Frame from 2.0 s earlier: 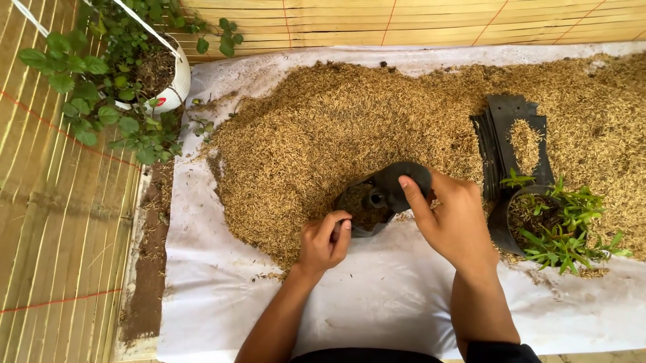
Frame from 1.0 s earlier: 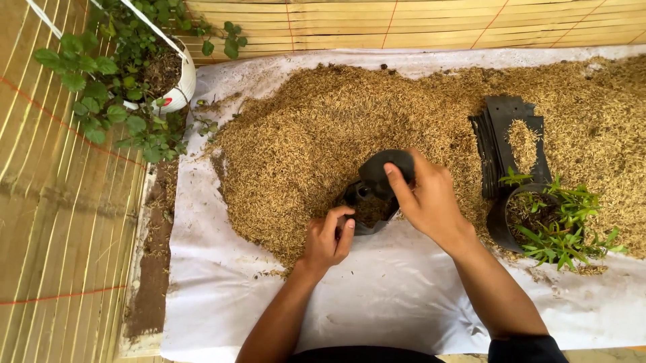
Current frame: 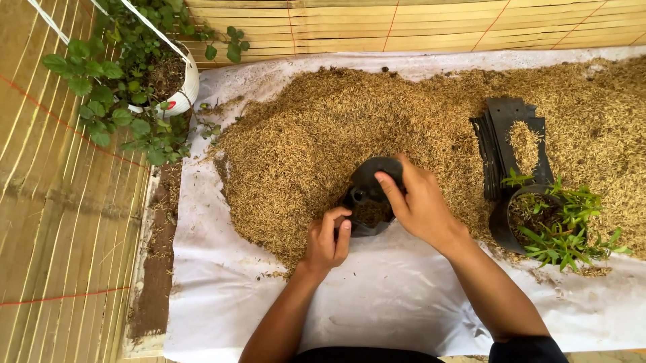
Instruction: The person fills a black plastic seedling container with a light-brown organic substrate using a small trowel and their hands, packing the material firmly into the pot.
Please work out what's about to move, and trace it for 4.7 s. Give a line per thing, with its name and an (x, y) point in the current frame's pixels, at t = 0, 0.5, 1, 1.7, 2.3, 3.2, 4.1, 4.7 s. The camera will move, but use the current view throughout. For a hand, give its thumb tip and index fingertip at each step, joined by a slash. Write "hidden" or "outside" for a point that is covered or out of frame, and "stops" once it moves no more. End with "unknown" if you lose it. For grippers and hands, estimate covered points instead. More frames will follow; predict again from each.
small black trowel: (372, 178) (370, 178) (389, 168) (409, 187) (399, 195) (387, 198) (386, 171) (396, 175)
left hand: (348, 221)/(352, 214) (350, 220)/(357, 214) (352, 221)/(362, 210) (371, 232)/(374, 223) (370, 234)/(371, 230) (349, 225)/(354, 225) (350, 222)/(355, 216) (350, 222)/(355, 214)
right hand: (379, 174)/(377, 170) (370, 175)/(374, 172) (392, 161)/(395, 161) (410, 179)/(416, 181) (409, 190)/(415, 196) (394, 194)/(397, 200) (389, 167)/(398, 171) (400, 169)/(408, 176)

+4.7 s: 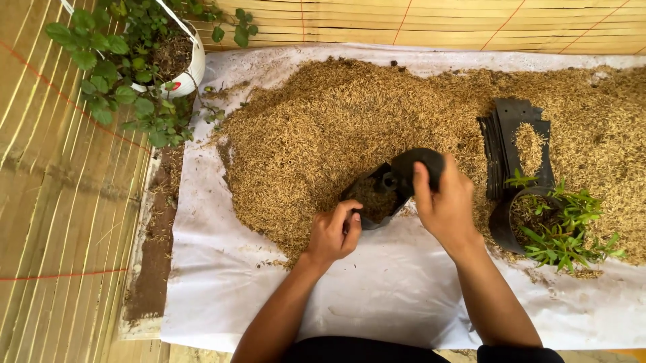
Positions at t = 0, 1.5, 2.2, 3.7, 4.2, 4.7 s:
small black trowel: (410, 171) (415, 181) (383, 168) (393, 171) (413, 179) (484, 161)
right hand: (414, 165)/(422, 173) (415, 176)/(423, 177) (389, 166)/(393, 166) (395, 170)/(405, 168) (415, 175)/(423, 175) (447, 183)/(452, 175)

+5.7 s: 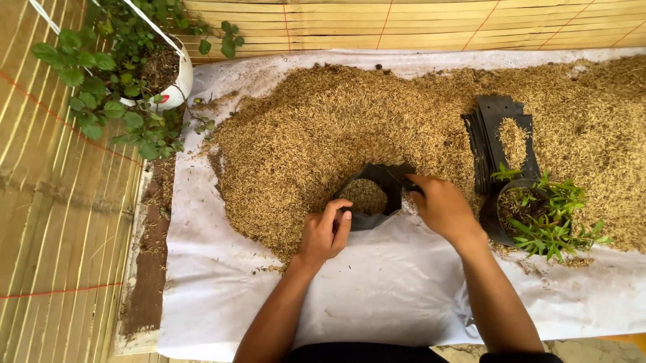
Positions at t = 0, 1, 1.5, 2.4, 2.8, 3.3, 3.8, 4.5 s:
small black trowel: (402, 182) (391, 175) (429, 166) (371, 176) (395, 156) (392, 173) (387, 182) (398, 181)
right hand: (413, 196)/(406, 181) (403, 205)/(392, 179) (452, 192)/(443, 171) (352, 201)/(340, 179) (378, 156)/(391, 160) (378, 173)/(388, 166) (373, 181)/(383, 174) (391, 180)/(390, 177)

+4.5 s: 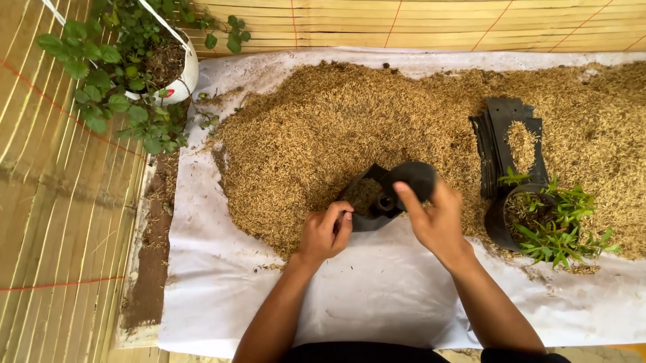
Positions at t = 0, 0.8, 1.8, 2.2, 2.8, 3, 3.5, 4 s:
small black trowel: (405, 185) (406, 178) (395, 183) (395, 181) (407, 167) (400, 164) (414, 172) (411, 188)
left hand: (347, 215)/(354, 212) (348, 215)/(353, 211) (345, 216)/(354, 202) (348, 217)/(355, 206) (352, 218)/(359, 209) (351, 218)/(358, 214) (351, 220)/(357, 217) (371, 226)/(376, 222)
right hand: (397, 183)/(397, 180) (417, 183)/(412, 184) (405, 187)/(400, 186) (405, 186)/(400, 184) (417, 173)/(414, 173) (405, 166)/(402, 165) (423, 174)/(419, 176) (419, 190)/(419, 189)

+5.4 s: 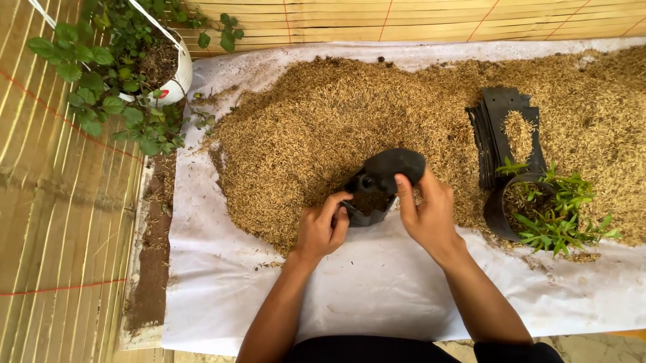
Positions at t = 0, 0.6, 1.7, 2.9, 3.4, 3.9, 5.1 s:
small black trowel: (388, 170) (381, 174) (375, 166) (396, 156) (410, 170) (383, 178) (382, 161)
right hand: (395, 173)/(393, 169) (391, 177)/(388, 172) (382, 170)/(379, 163) (402, 159)/(402, 162) (416, 173)/(412, 176) (392, 182)/(388, 185) (386, 164)/(388, 164)

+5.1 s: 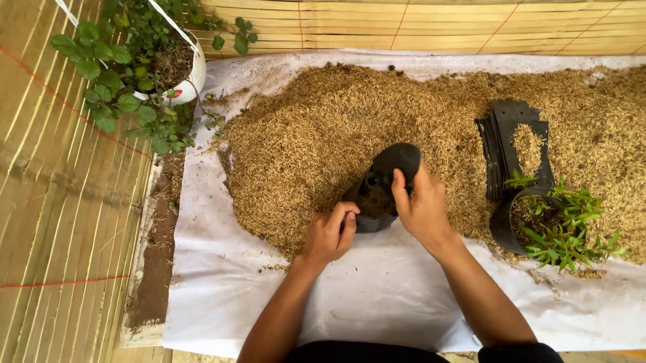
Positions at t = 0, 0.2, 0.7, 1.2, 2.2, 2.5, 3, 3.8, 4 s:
small black trowel: (391, 167) (404, 159) (406, 175) (405, 168) (445, 206) (443, 237) (410, 194) (427, 146) (414, 143)
left hand: (352, 215)/(359, 214) (352, 215)/(360, 214) (352, 215)/(360, 214) (353, 215)/(361, 214) (353, 216)/(359, 214) (353, 215)/(358, 214) (353, 215)/(361, 214) (350, 212)/(353, 204) (347, 210)/(348, 199)
right hand: (395, 171)/(396, 171) (409, 162)/(411, 161) (413, 176)/(412, 175) (405, 171)/(405, 168) (451, 231)/(456, 223) (462, 268)/(457, 239) (405, 205)/(408, 191) (422, 184)/(429, 167) (393, 189)/(414, 165)

